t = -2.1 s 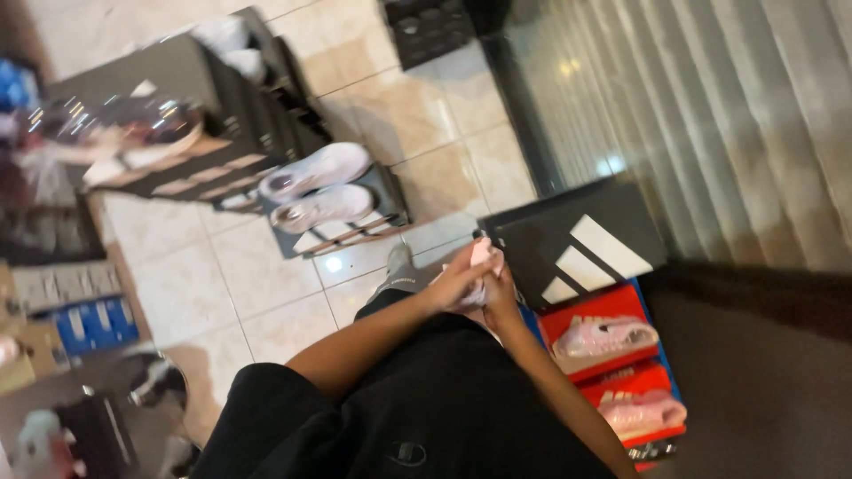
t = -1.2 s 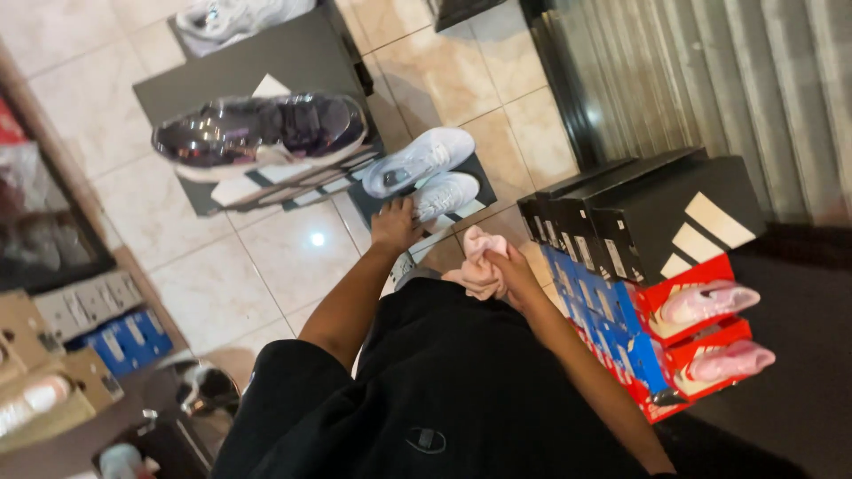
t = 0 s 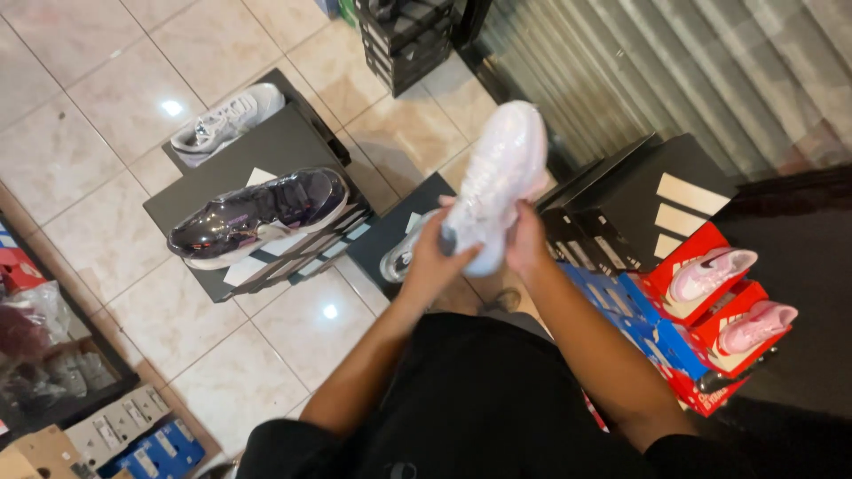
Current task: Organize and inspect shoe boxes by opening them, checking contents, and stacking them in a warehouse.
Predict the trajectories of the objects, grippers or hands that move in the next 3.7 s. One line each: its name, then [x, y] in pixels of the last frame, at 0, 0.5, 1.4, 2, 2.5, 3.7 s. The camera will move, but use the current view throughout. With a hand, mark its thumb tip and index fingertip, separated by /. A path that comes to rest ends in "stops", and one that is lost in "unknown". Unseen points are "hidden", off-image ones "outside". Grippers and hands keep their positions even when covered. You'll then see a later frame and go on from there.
pink cloth: [538, 189] [591, 230] [629, 309] [673, 272] [704, 239] [669, 215]
white sneaker: [495, 186] [528, 237] [540, 197] [614, 194] [652, 177] [581, 173]
left hand: [481, 248]/[452, 210] [532, 208]/[543, 178] [515, 204]/[523, 188] [621, 244]/[579, 180] [657, 279]/[644, 210] [569, 218]/[515, 180]
right hand: [515, 196]/[510, 187] [585, 236]/[574, 206] [674, 284]/[651, 230] [666, 285]/[666, 251] [653, 263]/[643, 248] [680, 220]/[648, 192]

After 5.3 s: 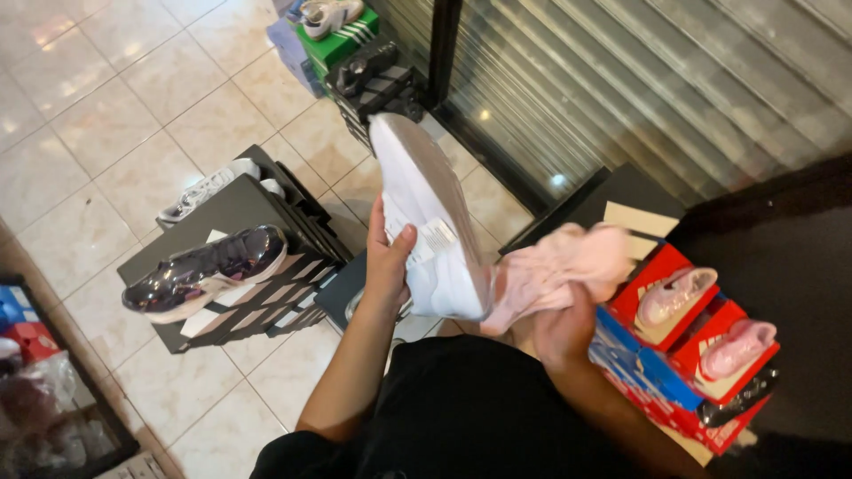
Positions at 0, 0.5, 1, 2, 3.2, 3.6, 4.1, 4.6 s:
pink cloth: [556, 273] [580, 283] [715, 283] [631, 249] [637, 253] [563, 270] [465, 301] [429, 289]
white sneaker: [429, 224] [556, 261] [686, 266] [624, 219] stops
white sneaker: [357, 306] [357, 306] [357, 306] [357, 306] [357, 306] [357, 306] [357, 306] [381, 279]
left hand: [412, 225]/[381, 188] [570, 277]/[542, 212] [707, 294]/[668, 248] [618, 243]/[615, 213] [631, 241]/[634, 225] [573, 282]/[565, 261] [401, 308]/[390, 294] [376, 302]/[365, 285]
right hand: [562, 294]/[572, 264] [576, 294]/[574, 275] [683, 273]/[670, 265] [621, 245]/[622, 251] [659, 249]/[648, 227] [579, 254]/[545, 264] [461, 284]/[466, 274] [417, 291]/[425, 271]

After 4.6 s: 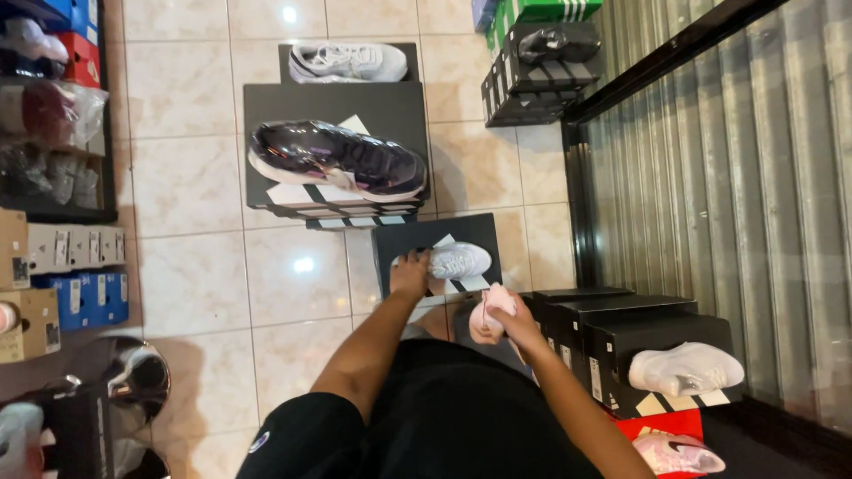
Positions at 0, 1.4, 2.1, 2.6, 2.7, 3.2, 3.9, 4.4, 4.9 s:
pink cloth: [493, 311] [534, 289] [512, 371] [498, 362] [469, 372] [486, 341] [556, 389] [586, 269] [686, 251]
white sneaker: [446, 262] [483, 281] [469, 396] [434, 305] [444, 278] [414, 264] [499, 326] [495, 318] [563, 281]
left hand: [426, 276]/[426, 254] [485, 282]/[466, 230] [468, 394]/[471, 323] [413, 346]/[409, 280] [415, 345]/[395, 275] [382, 318]/[376, 249] [438, 350]/[423, 265] [456, 361]/[452, 272] [515, 345]/[504, 264]
right hand: [484, 307]/[497, 290] [506, 301]/[557, 255] [472, 383]/[526, 331] [487, 394]/[492, 345] [431, 411]/[452, 369] [469, 376]/[504, 295] [550, 379]/[551, 321] [559, 329]/[586, 291] [652, 306]/[688, 208]

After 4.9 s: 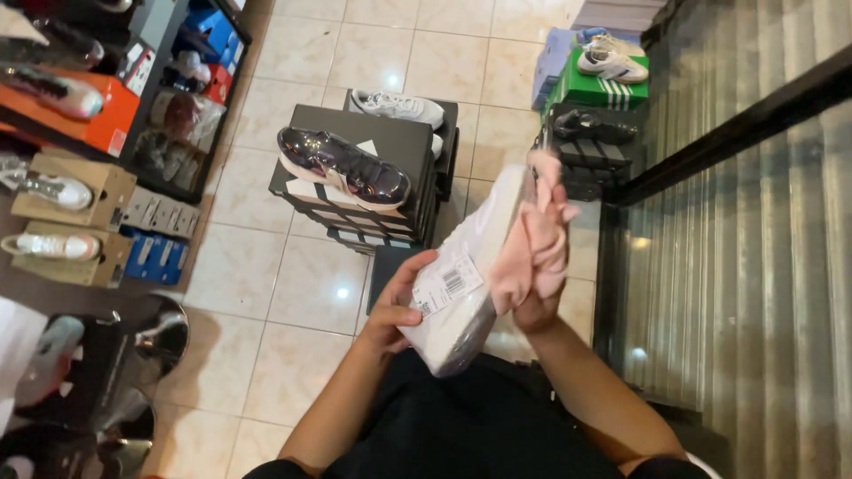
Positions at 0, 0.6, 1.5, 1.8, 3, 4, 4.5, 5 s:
pink cloth: [535, 239] [509, 255] [370, 198] [380, 195] [428, 286] [443, 301] [450, 308] [412, 302]
white sneaker: [466, 273] [451, 272] [368, 196] [377, 183] [345, 177] stops
black Adidas shoe box: [386, 277] [386, 277] [386, 277] [386, 277] [438, 287] [421, 295] [432, 308] [441, 300]
left hand: [411, 319]/[426, 252] [379, 297]/[423, 258] [297, 172]/[298, 146] [305, 157]/[301, 138] [391, 280]/[376, 281] [390, 275]/[377, 277] [392, 281]/[377, 282] [387, 283]/[381, 285]
right hand: [499, 281]/[544, 205] [507, 219]/[464, 212] [363, 162]/[395, 163] [378, 168]/[405, 165] [417, 297]/[429, 269] [462, 273]/[469, 273] [467, 282]/[472, 289] [415, 303]/[414, 285]

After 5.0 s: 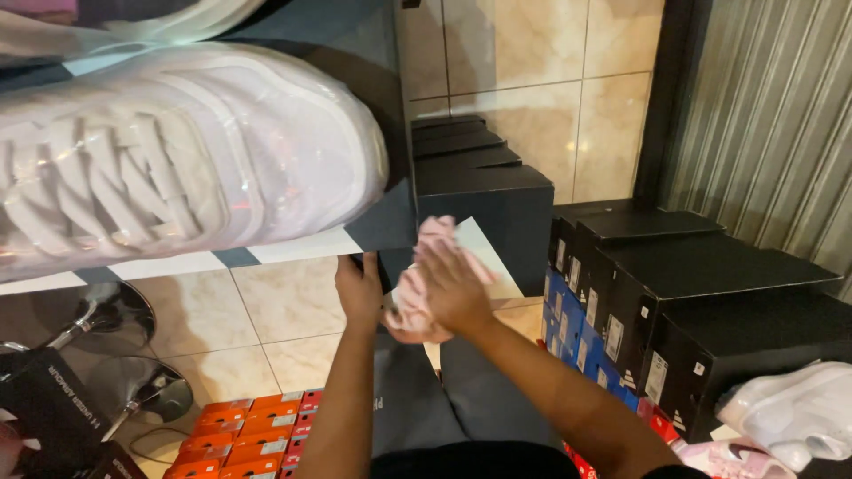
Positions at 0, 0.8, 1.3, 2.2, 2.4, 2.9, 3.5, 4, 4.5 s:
pink cloth: [426, 282] [442, 237] [517, 183] [514, 288] [440, 304] [408, 334] [381, 343] [357, 351] [483, 245]
black Adidas shoe box: [466, 246] [471, 218] [469, 231] [452, 235] [450, 230] [459, 230] [467, 231] [469, 277] [477, 243]
left hand: [371, 248]/[361, 248] [369, 239]/[358, 238] [366, 240]/[348, 237] [374, 238]/[351, 231] [371, 240]/[347, 230] [404, 368]/[395, 334] [350, 208]/[354, 209] [341, 330]/[350, 311] [498, 249]/[492, 237]
right hand: [431, 280]/[419, 252] [411, 305]/[404, 275] [534, 178]/[550, 134] [514, 277]/[493, 262] [449, 293]/[438, 299] [426, 331]/[401, 332] [499, 231]/[561, 186] [588, 271]/[579, 259] [619, 228]/[603, 174]

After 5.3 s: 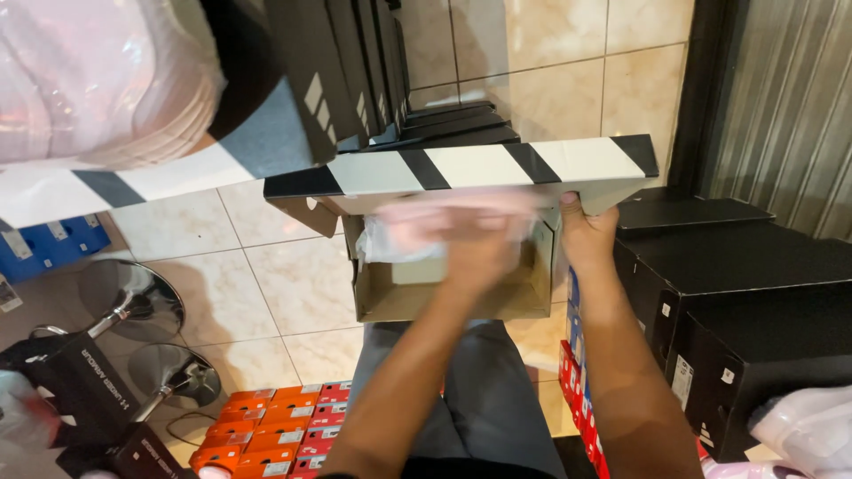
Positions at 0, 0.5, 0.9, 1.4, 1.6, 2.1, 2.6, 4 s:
pink cloth: [446, 216] [363, 215] [484, 206] [519, 201] [389, 207] [300, 352] [341, 315] outside
black Adidas shoe box: [455, 239] [458, 239] [455, 238] [450, 237] [450, 239] [456, 286] [433, 271] outside
left hand: [503, 234]/[506, 217] [427, 209]/[411, 193] [543, 212]/[524, 202] [572, 226]/[588, 206] [447, 223]/[418, 202] [261, 304]/[280, 318] [353, 287]/[341, 258] outside
right hand: [566, 196]/[575, 177] [566, 194]/[578, 177] [563, 193]/[577, 172] [559, 193]/[579, 171] [563, 199]/[603, 174] [577, 278]/[563, 245] [521, 266]/[530, 252] outside

